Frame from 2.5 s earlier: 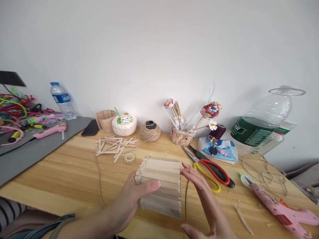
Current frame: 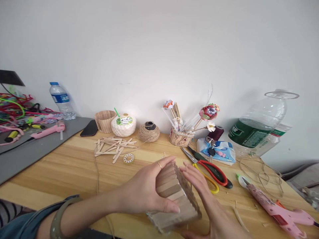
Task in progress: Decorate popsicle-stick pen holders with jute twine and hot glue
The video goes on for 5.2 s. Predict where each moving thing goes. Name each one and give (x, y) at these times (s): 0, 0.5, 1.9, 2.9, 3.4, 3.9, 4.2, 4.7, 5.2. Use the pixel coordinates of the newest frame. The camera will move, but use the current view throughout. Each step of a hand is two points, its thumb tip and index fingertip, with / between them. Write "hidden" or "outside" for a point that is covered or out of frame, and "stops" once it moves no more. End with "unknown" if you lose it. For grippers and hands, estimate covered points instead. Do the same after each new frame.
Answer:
popsicle-stick pen holder: (173, 196) (170, 175) (176, 216) (177, 202) (173, 181) (169, 181) (168, 200) (170, 189) (170, 192)
length of jute twine: (190, 205) (195, 214) (207, 236) (208, 214) (208, 212) (214, 223) (196, 211) (196, 224) (208, 222)
left hand: (180, 216)/(173, 157) (175, 183)/(170, 153) (186, 212)/(182, 190) (176, 214)/(167, 162) (174, 202)/(163, 153) (161, 194)/(177, 160) (158, 200)/(189, 197) (152, 195)/(173, 169) (168, 223)/(178, 178)
right hand: (187, 227)/(184, 172) (180, 188)/(177, 174) (187, 197)/(191, 207) (201, 186)/(205, 195) (204, 181)/(204, 188) (209, 190)/(208, 196) (195, 183)/(190, 185) (189, 193)/(185, 187) (202, 195)/(198, 185)

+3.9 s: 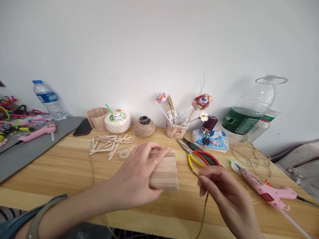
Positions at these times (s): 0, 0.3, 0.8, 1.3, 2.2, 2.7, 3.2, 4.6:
popsicle-stick pen holder: (163, 171) (163, 188) (165, 178) (165, 181) (165, 180) (165, 180) (165, 177) (177, 174)
length of jute twine: (205, 204) (189, 195) (191, 208) (202, 206) (187, 197) (187, 196) (201, 223) (183, 187)
large pink hot glue gun: (265, 191) (265, 191) (265, 191) (265, 191) (265, 191) (265, 191) (265, 191) (277, 193)
left hand: (156, 184)/(171, 150) (153, 190)/(183, 184) (148, 185)/(167, 160) (164, 209)/(173, 168) (165, 209)/(167, 188) (164, 208)/(168, 192) (163, 199)/(170, 185) (181, 146)/(180, 153)
right hand: (201, 176)/(200, 181) (188, 170)/(184, 172) (183, 181)/(180, 176) (195, 181)/(192, 173) (178, 192)/(180, 202) (180, 193)/(180, 203) (179, 187)/(182, 197) (282, 196)/(271, 188)

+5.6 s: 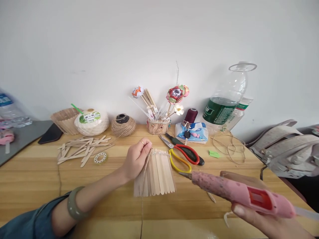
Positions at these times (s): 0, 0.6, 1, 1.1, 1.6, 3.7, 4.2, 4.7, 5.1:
length of jute twine: (143, 193) (148, 192) (150, 193) (150, 193) (150, 192) (143, 188) (142, 185) (142, 189) (144, 189)
large pink hot glue gun: (247, 197) (229, 208) (226, 209) (225, 208) (226, 209) hidden (235, 174) (234, 179) (227, 180)
left hand: (150, 143)/(149, 153) (153, 145)/(153, 153) (154, 145)/(154, 154) (154, 145)/(153, 153) (154, 145)/(154, 153) (148, 144)/(148, 152) (148, 145)/(149, 152) (148, 145)/(149, 153) (147, 145)/(153, 144)
right hand: (234, 199)/(198, 176) (218, 221)/(203, 210) (212, 223)/(203, 215) (210, 227)/(204, 217) (211, 230)/(211, 223) unknown

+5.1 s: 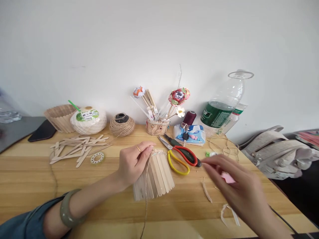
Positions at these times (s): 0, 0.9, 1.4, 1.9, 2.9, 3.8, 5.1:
popsicle-stick pen holder: (154, 175) (149, 175) (144, 179) (144, 183) (145, 184) (146, 183) (144, 180)
length of jute twine: (146, 191) (189, 209) (171, 221) (171, 229) (171, 228) (172, 229) (164, 228)
left hand: (149, 147)/(155, 146) (154, 147)/(144, 158) (150, 151)/(146, 161) (150, 153)/(149, 163) (150, 153)/(149, 163) (146, 189)/(159, 163) (141, 199)/(156, 161)
right hand: (205, 166)/(203, 169) (173, 182)/(176, 186) (160, 190)/(160, 198) (165, 203)/(163, 208) (164, 199)/(165, 203) (160, 198)/(162, 201) (158, 199)/(159, 199)

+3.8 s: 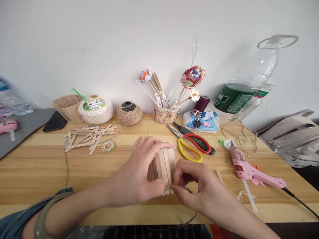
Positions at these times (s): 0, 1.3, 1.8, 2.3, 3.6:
popsicle-stick pen holder: (161, 171) (159, 168) (159, 177) (153, 177) (139, 175)
length of jute twine: (193, 216) (184, 215) (175, 214) (159, 201) (150, 199)
left hand: (162, 177)/(174, 151) (158, 187)/(170, 149) (160, 180)/(166, 156) (159, 191)/(165, 156) (126, 208)/(137, 150)
right hand: (177, 186)/(180, 189) (175, 186)/(176, 187) (173, 196)/(174, 189) (162, 201)/(165, 198) (156, 199)/(157, 207)

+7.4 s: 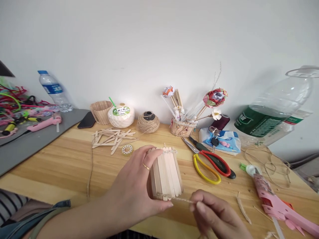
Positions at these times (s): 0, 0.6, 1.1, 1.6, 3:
popsicle-stick pen holder: (164, 174) (167, 178) (175, 181) (181, 186) (189, 184)
length of jute twine: (182, 200) (185, 196) (194, 193) (195, 199) (210, 203)
left hand: (162, 196)/(166, 153) (164, 203)/(166, 154) (173, 214)/(160, 156) (174, 205)/(168, 165) (197, 178)/(199, 174)
right hand: (195, 197)/(191, 213) (190, 189)/(195, 202) (196, 185)/(200, 197) (196, 175)/(196, 179) (210, 217)/(214, 222)

